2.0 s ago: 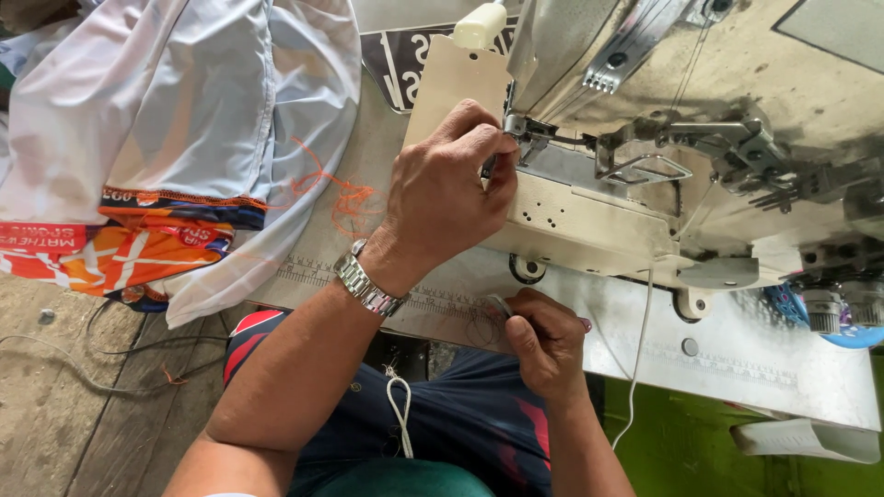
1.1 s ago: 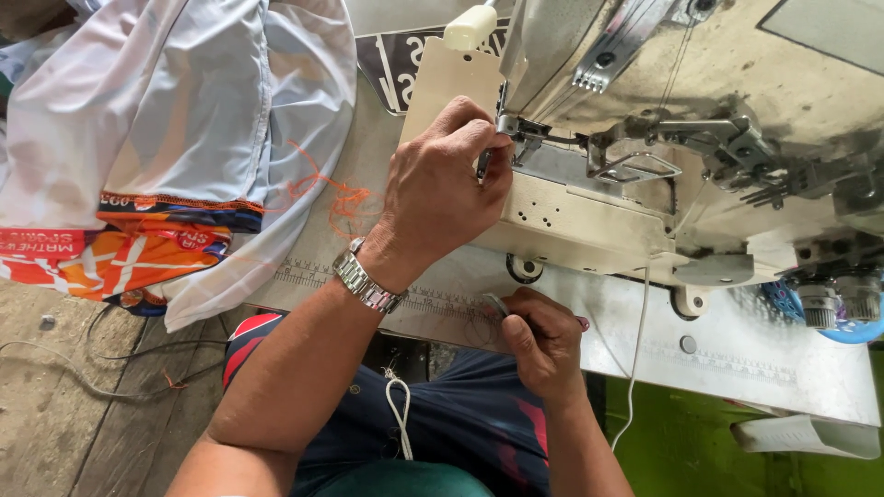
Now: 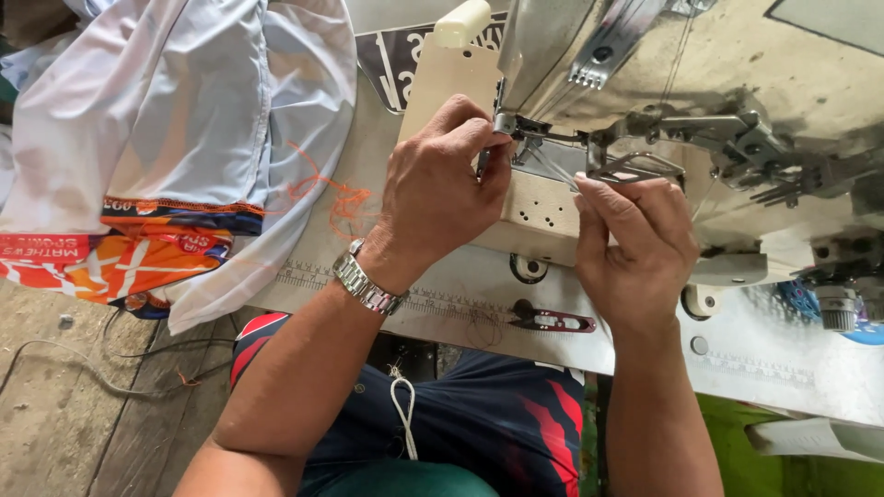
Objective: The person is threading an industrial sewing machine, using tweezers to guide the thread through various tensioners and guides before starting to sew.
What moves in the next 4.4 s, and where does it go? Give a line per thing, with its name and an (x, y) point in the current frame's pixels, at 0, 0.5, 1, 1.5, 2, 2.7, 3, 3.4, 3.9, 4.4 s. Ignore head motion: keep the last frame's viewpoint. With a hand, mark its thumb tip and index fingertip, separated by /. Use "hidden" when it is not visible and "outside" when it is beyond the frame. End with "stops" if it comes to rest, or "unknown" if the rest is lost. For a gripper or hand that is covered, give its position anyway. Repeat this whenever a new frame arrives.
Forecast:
metal tweezers: (580, 188) (573, 194) (579, 200) (570, 196) (568, 188) (566, 181) (570, 188) (574, 223) (560, 275) (627, 296)
thin dark sewing thread: (511, 144) (516, 144) (524, 145) (527, 146) (522, 144) (520, 148) (518, 160) (486, 204) (508, 228) (508, 258)
left hand: (503, 148)/(502, 148) (510, 146)/(508, 149) (514, 142)/(515, 143) (519, 143)/(518, 140) (516, 143)/(515, 143) (515, 142)/(515, 145) (513, 155)/(510, 134) (485, 149)/(503, 134) (496, 220)/(513, 231) (497, 310)/(517, 318)
right hand: (584, 190)/(578, 182) (577, 198)/(569, 179) (577, 206)/(568, 186) (575, 206)/(566, 186) (578, 205)/(567, 188) (578, 199)/(561, 183) (580, 207)/(561, 188) (584, 233)/(561, 217) (579, 292)/(564, 279) (585, 290)/(558, 271)

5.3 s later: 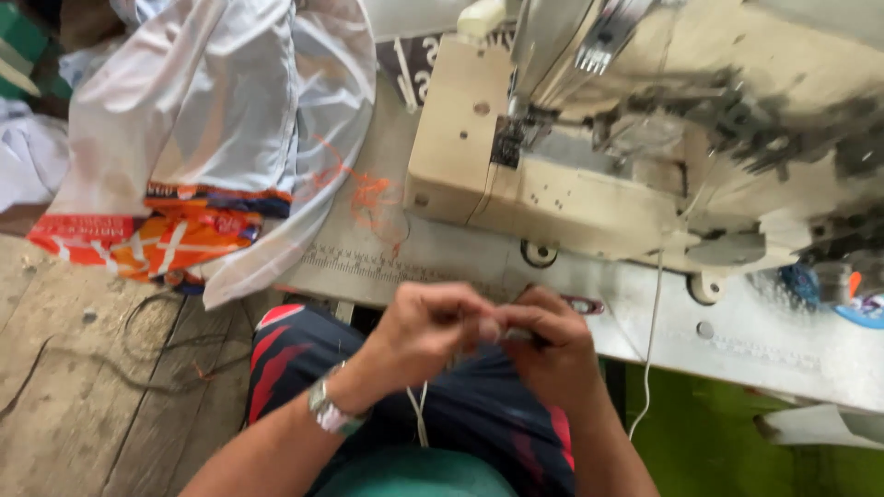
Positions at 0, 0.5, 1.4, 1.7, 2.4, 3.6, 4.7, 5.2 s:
metal tweezers: (525, 333) (575, 368) (560, 320) (580, 313) (567, 333) (555, 316) hidden (507, 307)
thin dark sewing thread: (517, 262) (526, 271) (520, 272) (527, 284) (545, 302) (529, 265) hidden (483, 225)
left hand: (498, 322)/(495, 324) (512, 320)/(522, 321) (515, 309)/(517, 310) (520, 309)/(521, 314) (530, 309)/(536, 304) (530, 304)/(526, 310) unknown
right hand: (495, 324)/(491, 313) (521, 352)/(521, 339) (561, 322)/(551, 311) (535, 312)/(544, 290) (565, 293)/(567, 302) (563, 317)/(540, 303) unknown

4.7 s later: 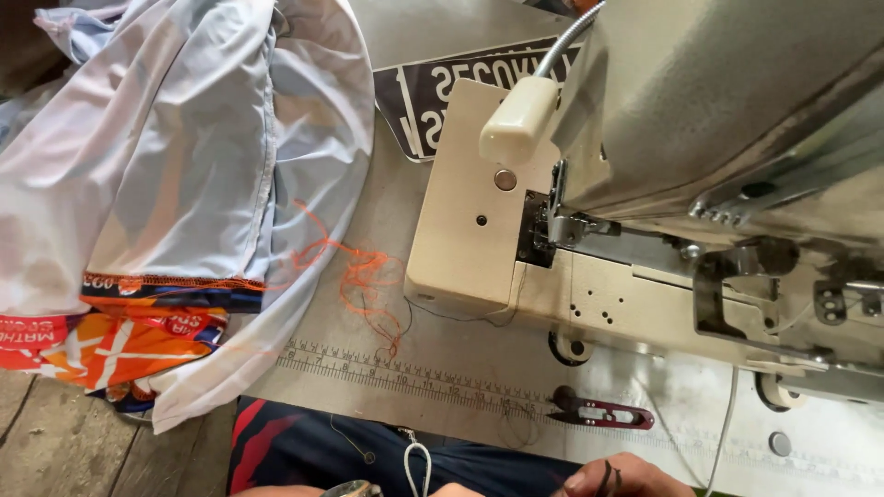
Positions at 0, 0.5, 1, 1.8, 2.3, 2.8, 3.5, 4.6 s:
metal tweezers: hidden (542, 484) (564, 456) (685, 428) (595, 488) outside (578, 491) outside
thin dark sewing thread: hidden (512, 382) (540, 403) (558, 442) (561, 426) (552, 426) (547, 428) (547, 445)

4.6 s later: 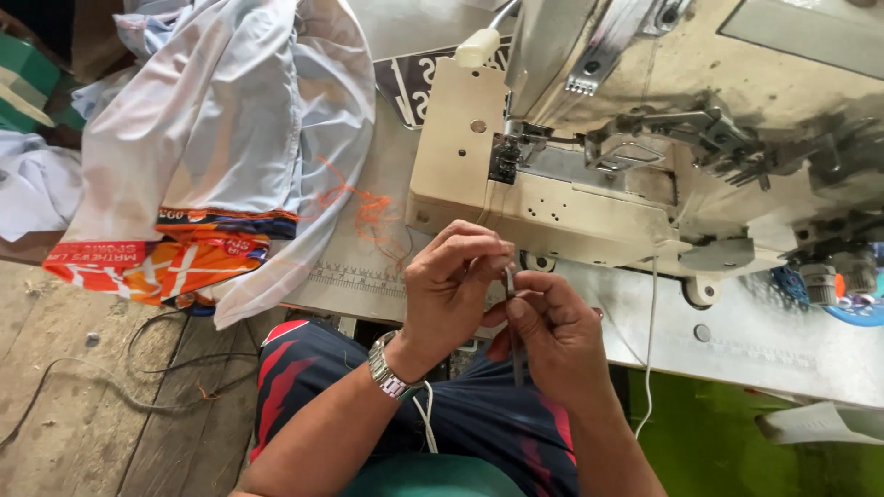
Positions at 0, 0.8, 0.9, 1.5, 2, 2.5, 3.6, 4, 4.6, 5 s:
metal tweezers: (514, 323) (528, 355) (523, 348) (534, 349) (543, 327) (555, 337) (570, 323) stops
thin dark sewing thread: (508, 248) (535, 268) (536, 266) (517, 244) (525, 273) (529, 287) (556, 266) stops
left hand: (500, 251)/(504, 251) (526, 267)/(537, 270) (527, 264)/(538, 267) (511, 249)/(510, 246) (526, 273)/(521, 279) (530, 286)/(521, 299) (553, 267)/(551, 273) stops
right hand: (514, 303)/(509, 287) (540, 321)/(520, 300) (536, 322)/(518, 298) (545, 327)/(528, 310) (547, 314)/(534, 289) (554, 315)/(539, 301) (576, 299)/(561, 284) (575, 299)/(560, 284) (570, 294)/(556, 282) (568, 292)/(554, 279)

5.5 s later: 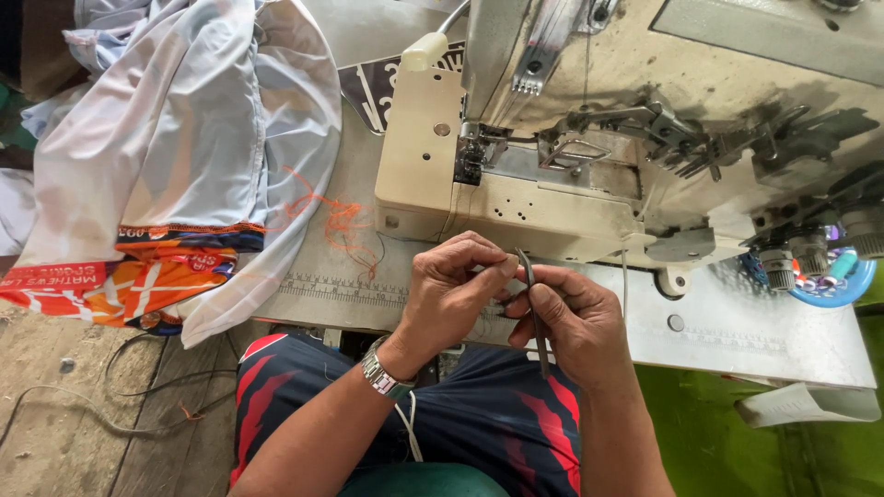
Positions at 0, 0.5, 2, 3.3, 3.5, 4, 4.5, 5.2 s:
metal tweezers: (537, 315) (533, 313) (519, 174) stops
thin dark sewing thread: (514, 261) (509, 254) (482, 164) stops
left hand: (513, 263)/(512, 264) (507, 259)/(507, 258) (447, 156)/(481, 154) (431, 157)/(473, 145) (430, 156)/(472, 144) (424, 151)/(464, 142) stops
right hand: (536, 288)/(523, 272) (533, 286)/(521, 270) (517, 183)/(514, 181) (522, 179)/(512, 175) (518, 176)/(511, 174) (521, 178)/(511, 176) (588, 160)/(525, 166) (558, 171)/(523, 166)

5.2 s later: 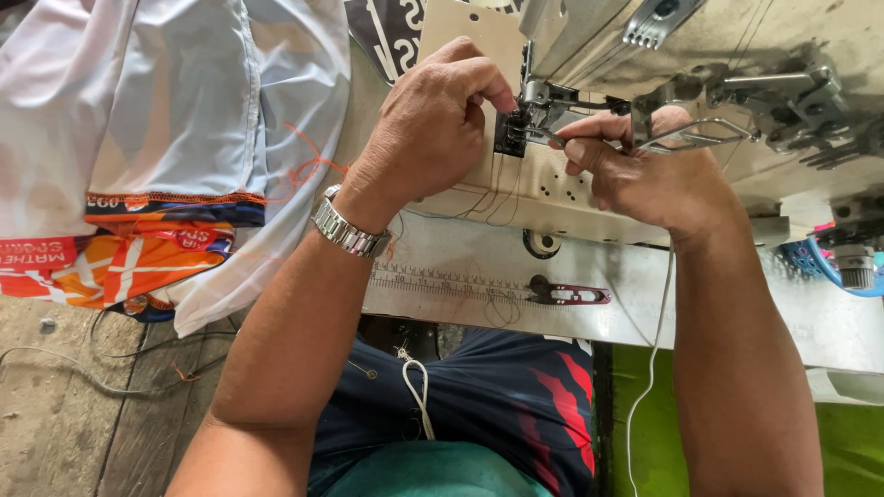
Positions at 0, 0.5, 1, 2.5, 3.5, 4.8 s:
thin dark sewing thread: (526, 131) (527, 130) (528, 130) (525, 126) (522, 123) (506, 118)
left hand: (460, 112)/(507, 111) (461, 115)/(507, 111) (461, 114)/(507, 111) (464, 110)/(505, 107) (505, 105)/(526, 118) (494, 122)/(499, 108)
right hand: (613, 144)/(569, 135) (568, 148)/(556, 147) (569, 151)/(558, 148) (564, 148)/(553, 147) (568, 150)/(560, 149) (570, 157)/(562, 160)

